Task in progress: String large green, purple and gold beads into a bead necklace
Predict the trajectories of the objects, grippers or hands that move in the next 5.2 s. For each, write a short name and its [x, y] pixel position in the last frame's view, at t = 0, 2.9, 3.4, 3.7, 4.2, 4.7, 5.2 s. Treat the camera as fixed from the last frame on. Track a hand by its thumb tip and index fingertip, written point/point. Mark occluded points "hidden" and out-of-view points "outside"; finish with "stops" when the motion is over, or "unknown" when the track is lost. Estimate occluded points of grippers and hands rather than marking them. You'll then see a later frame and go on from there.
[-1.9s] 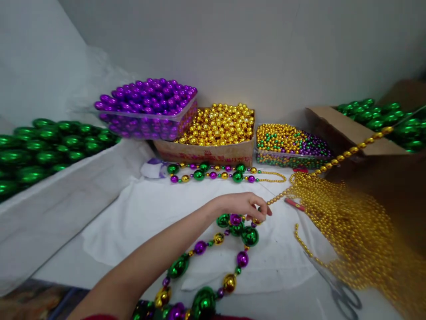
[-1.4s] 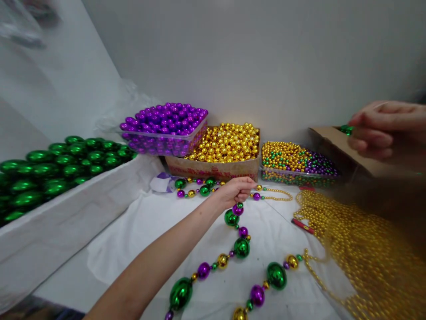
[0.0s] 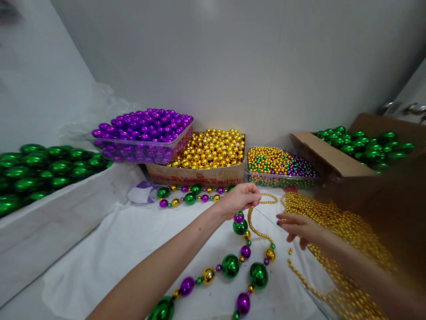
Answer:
green, purple and gold bead necklace: [236, 265] outside [201, 286] [205, 276] [207, 264] [217, 265] [212, 263]
left hand: [265, 198]/[259, 198] [76, 166]/[69, 164] [192, 199]/[186, 199] [216, 202]/[212, 204] [231, 189]/[229, 191] [244, 222]/[243, 225] [227, 201]/[224, 202]

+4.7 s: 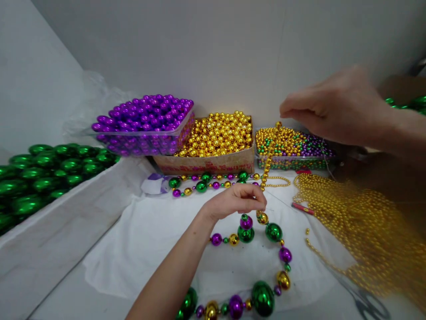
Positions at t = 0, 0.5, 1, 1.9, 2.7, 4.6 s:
green, purple and gold bead necklace: [243, 253] [237, 251] [236, 261] [235, 263] [232, 268] [236, 267]
left hand: [265, 208]/[263, 210] [243, 187]/[240, 188] [253, 189]/[246, 193] [245, 174]/[246, 172] [259, 212]/[260, 216] [218, 171]/[213, 172]
right hand: [290, 108]/[286, 113] [289, 131]/[286, 137] [255, 184]/[258, 190] [243, 176]/[250, 180] [248, 190]/[256, 192] unknown

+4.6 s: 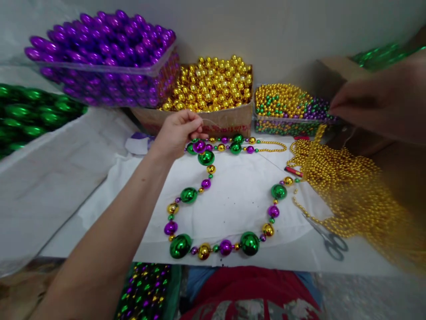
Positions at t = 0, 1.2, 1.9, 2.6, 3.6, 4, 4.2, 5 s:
green, purple and gold bead necklace: [223, 218] [239, 213] [248, 207] [242, 214] [243, 213] [241, 213] [242, 210] [261, 189]
black-handled scissors: [331, 241] [331, 241] [324, 234] [327, 240] [287, 199] [288, 201] [311, 230] [319, 240]
left hand: [205, 123]/[198, 123] [269, 160]/[262, 162] [265, 165]/[256, 168] [260, 175]/[251, 177] [258, 176]/[250, 179] [255, 176]/[248, 179] [249, 171]/[243, 173] [243, 160]/[238, 166]

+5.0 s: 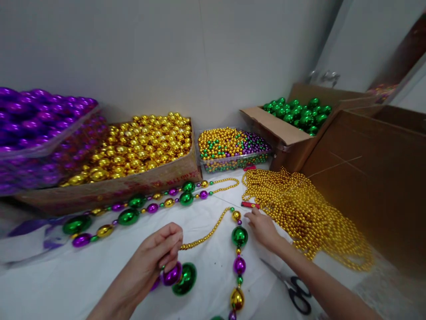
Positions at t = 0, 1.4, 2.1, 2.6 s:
green, purple and gold bead necklace: [210, 262] outside [164, 317] outside
left hand: [181, 234]/[179, 242] [187, 236]/[183, 243] [192, 258]/[191, 271] [184, 263]/[184, 268]
right hand: [253, 222]/[247, 221] [217, 250]/[214, 250] [212, 252]/[217, 257] unknown

